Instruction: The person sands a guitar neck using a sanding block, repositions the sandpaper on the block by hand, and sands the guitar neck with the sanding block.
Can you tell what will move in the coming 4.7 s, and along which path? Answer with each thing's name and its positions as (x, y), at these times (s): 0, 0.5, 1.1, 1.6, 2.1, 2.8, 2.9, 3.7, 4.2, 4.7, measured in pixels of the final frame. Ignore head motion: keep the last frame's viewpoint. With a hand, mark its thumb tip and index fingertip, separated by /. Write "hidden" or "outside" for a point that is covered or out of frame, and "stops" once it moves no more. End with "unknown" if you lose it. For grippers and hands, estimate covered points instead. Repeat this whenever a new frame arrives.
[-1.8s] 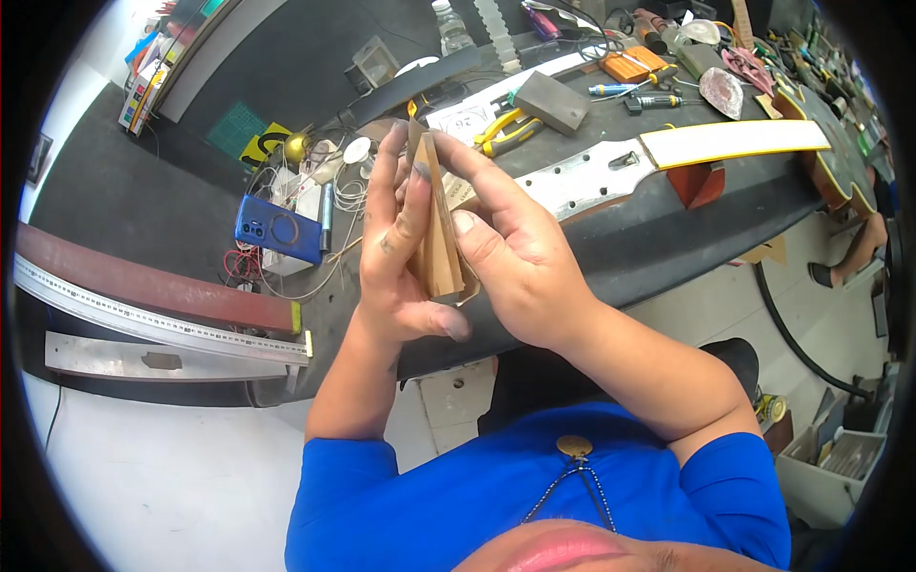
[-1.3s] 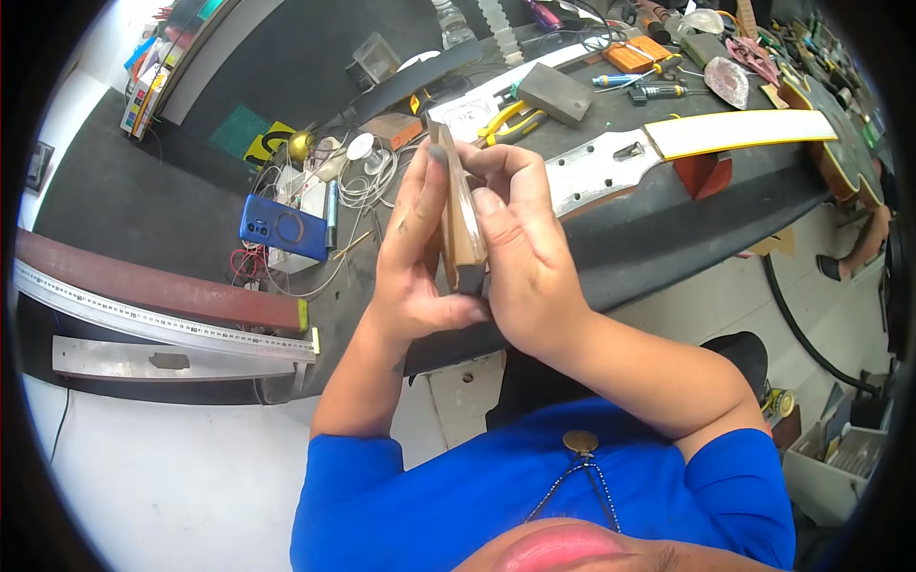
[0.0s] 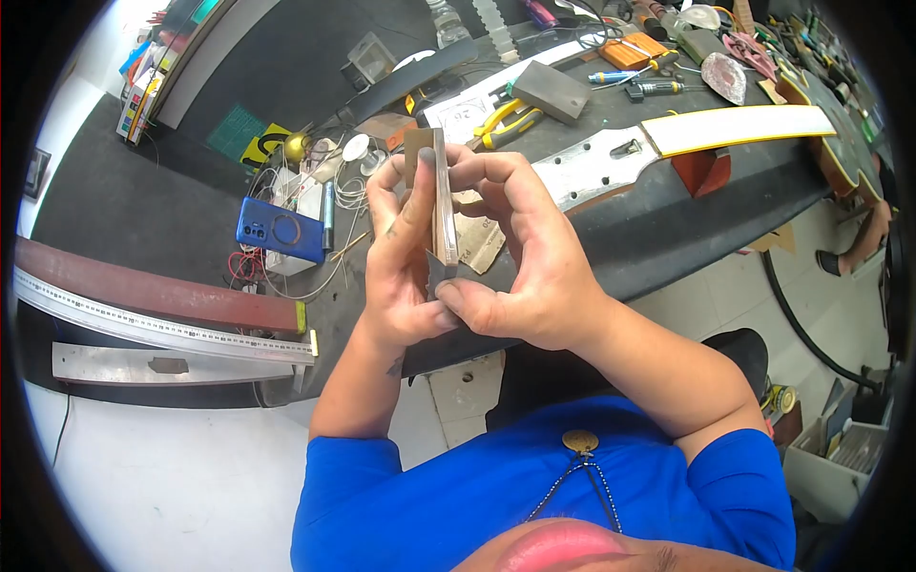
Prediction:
wooden sanding block with sandpaper: (439, 207) (443, 199) (440, 207) (455, 206) (584, 178) (629, 181) (587, 162) (598, 168) (599, 167) (613, 161)
left hand: (469, 309)/(424, 148) (449, 288)/(434, 160) (470, 275)/(414, 152) (476, 283)/(438, 158) (600, 219)/(572, 144) (647, 221)/(621, 138) (611, 193)/(578, 125) (610, 207)/(597, 140) (609, 203)/(596, 138) (590, 184)/(605, 143)
right hand: (445, 302)/(449, 169) (446, 275)/(455, 158) (452, 267)/(452, 170) (466, 273)/(461, 175) (659, 87)/(664, 81) (678, 113)/(679, 115) (683, 110)/(683, 114) (678, 108)/(682, 114) (684, 101)/(688, 102) (652, 207)/(646, 188)

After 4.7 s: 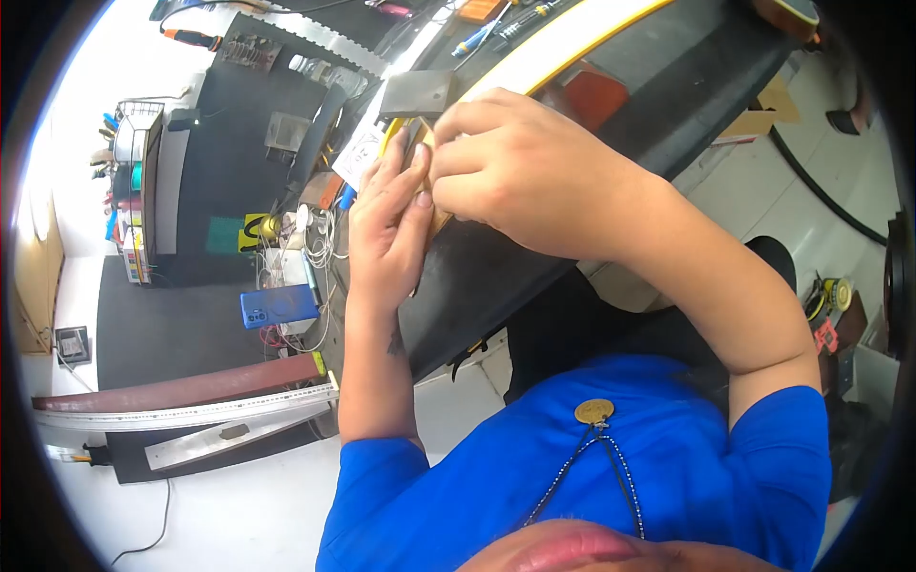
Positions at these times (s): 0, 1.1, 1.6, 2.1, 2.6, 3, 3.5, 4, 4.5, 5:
wooden sanding block with sandpaper: (424, 174) (435, 178) (434, 180) (434, 174) (435, 175) (434, 175) (435, 173) (441, 170) (440, 166) (434, 170)
left hand: (430, 198)/(429, 149) (462, 214)/(431, 162) (461, 212)/(419, 147) (461, 210)/(400, 133) (455, 207)/(417, 141) (461, 214)/(415, 143) (456, 215)/(408, 143) (452, 211)/(412, 147) (468, 209)/(414, 129) (476, 207)/(404, 131)
right hand: (472, 205)/(452, 191) (517, 167)/(509, 144) (466, 197)/(475, 209) (461, 193)/(468, 219) (481, 253)/(455, 220) (479, 236)/(447, 193) (475, 244)/(449, 194) (483, 241)/(465, 190) (492, 56)/(493, 45) (405, 136)/(425, 124)

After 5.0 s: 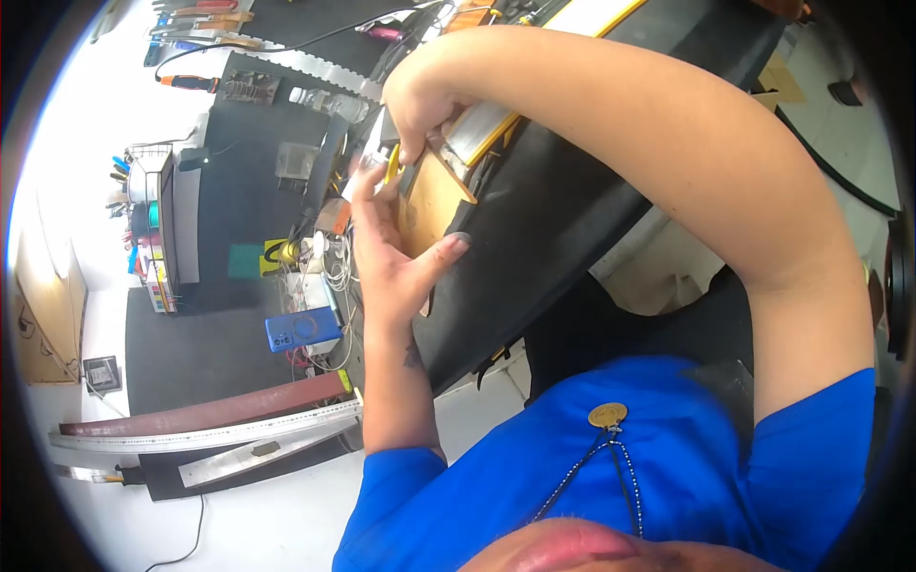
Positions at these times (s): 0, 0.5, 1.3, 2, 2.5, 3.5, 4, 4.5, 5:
wooden sanding block with sandpaper: (432, 200) (432, 200) (437, 197) (445, 199) (429, 194) (439, 220) (452, 221) (451, 210) (457, 203)
left hand: (471, 238)/(399, 166) (469, 239)/(400, 167) (473, 238)/(409, 166) (471, 235)/(420, 162) (465, 229)/(410, 158) (455, 250)/(414, 185) (473, 250)/(429, 180) (475, 249)/(433, 179) (481, 247)/(435, 174)
right hand: (402, 168)/(421, 153) (418, 168)/(428, 144) (391, 140)/(411, 138) (494, 65)/(513, 57) (491, 60)/(513, 46) (486, 59)/(504, 42) (485, 61)/(501, 44) (479, 66)/(507, 50) (477, 70)/(500, 47)

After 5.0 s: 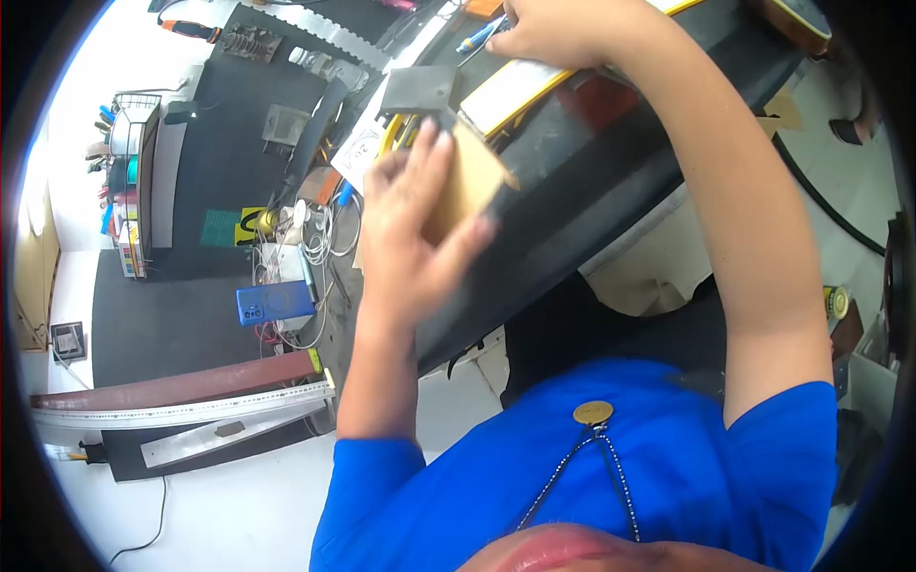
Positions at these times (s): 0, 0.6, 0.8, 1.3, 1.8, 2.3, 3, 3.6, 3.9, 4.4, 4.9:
wooden sanding block with sandpaper: (468, 174) (442, 221) (452, 221) (441, 206) (420, 207) (409, 214) (385, 231) (409, 217) (425, 228) (425, 224) (430, 211)
left hand: (488, 224)/(448, 141) (458, 260)/(424, 181) (463, 252)/(424, 174) (454, 246)/(414, 169) (439, 249)/(403, 179) (428, 261)/(393, 193) (407, 264)/(374, 202) (430, 266)/(394, 192) (442, 276)/(402, 195) (446, 275)/(410, 192) (451, 261)/(412, 179)
right hand: (509, 42)/(530, 25) (511, 42)/(541, 28) (506, 43)/(540, 31) (510, 48)/(548, 37) (498, 49)/(538, 33) (496, 47)/(536, 34) (498, 45)/(547, 32) (477, 85)/(540, 57) (553, 140)/(552, 81) (552, 121)/(548, 82) (564, 109)/(548, 81)

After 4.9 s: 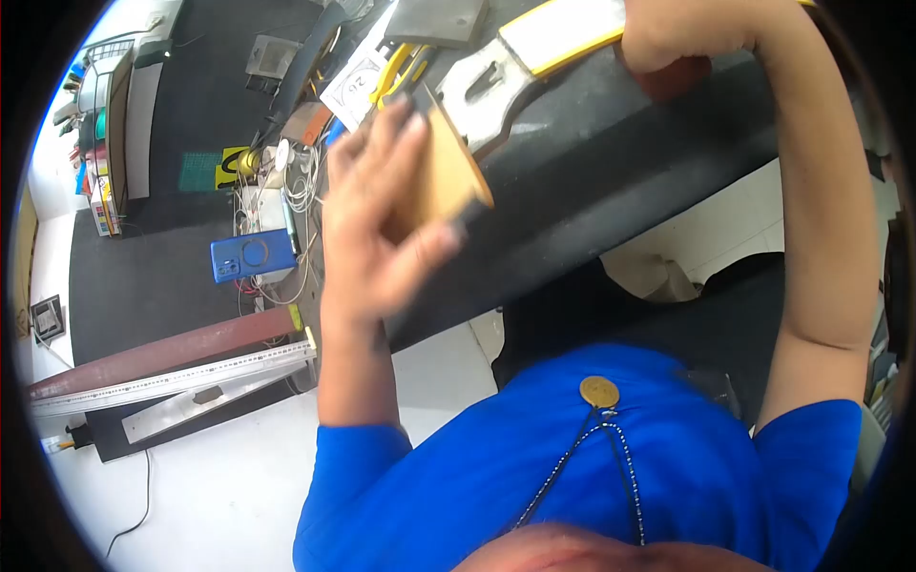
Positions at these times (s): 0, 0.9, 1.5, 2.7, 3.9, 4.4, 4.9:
wooden sanding block with sandpaper: (441, 169) (407, 167) (435, 139) (412, 148) (456, 168) (470, 168) (463, 170)
left hand: (464, 237)/(420, 125) (430, 227)/(392, 125) (453, 200)/(411, 96) (430, 205)/(394, 109) (476, 235)/(437, 117) (489, 239)/(456, 112) (489, 242)/(448, 113)
right hand: (646, 67)/(621, 27) (653, 62)/(629, 21) (614, 68)/(614, 35) (653, 61)/(636, 24) (650, 65)/(629, 34) (641, 66)/(627, 34) (640, 68)/(618, 29)

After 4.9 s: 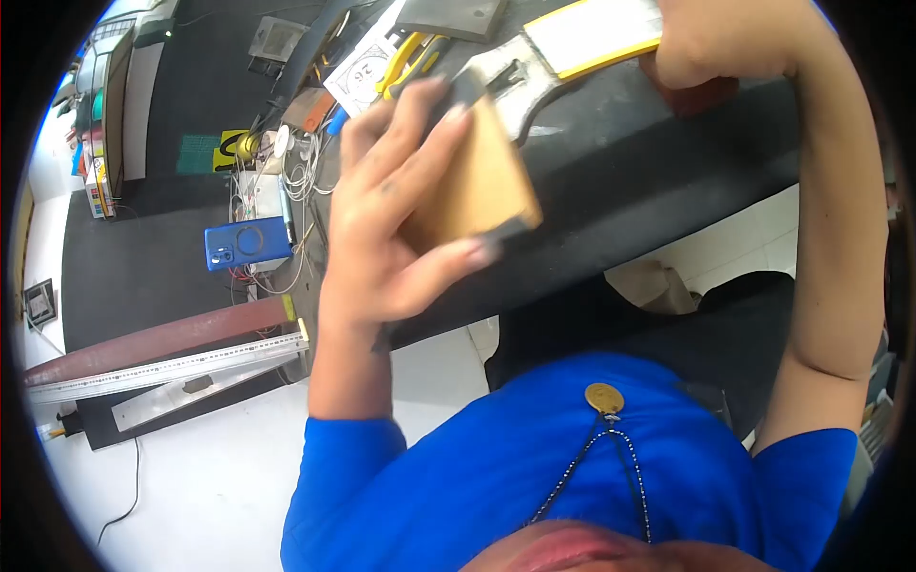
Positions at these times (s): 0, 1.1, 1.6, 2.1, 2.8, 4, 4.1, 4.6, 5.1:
wooden sanding block with sandpaper: (477, 174) (414, 212) (443, 198) (423, 199) (379, 180) (419, 215) (380, 188) (402, 193) (432, 200)
left hand: (498, 253)/(464, 111) (436, 277)/(400, 162) (461, 269)/(429, 144) (439, 262)/(401, 147) (404, 230)/(369, 135) (443, 284)/(410, 163) (408, 246)/(375, 144) (422, 260)/(391, 144) (447, 275)/(420, 144)
right hand: (675, 83)/(653, 39) (686, 81)/(663, 39) (667, 75)/(648, 34) (664, 77)/(655, 35) (638, 80)/(637, 44) (679, 81)/(658, 39) (678, 81)/(660, 44) (681, 82)/(668, 47) (677, 73)/(663, 39)

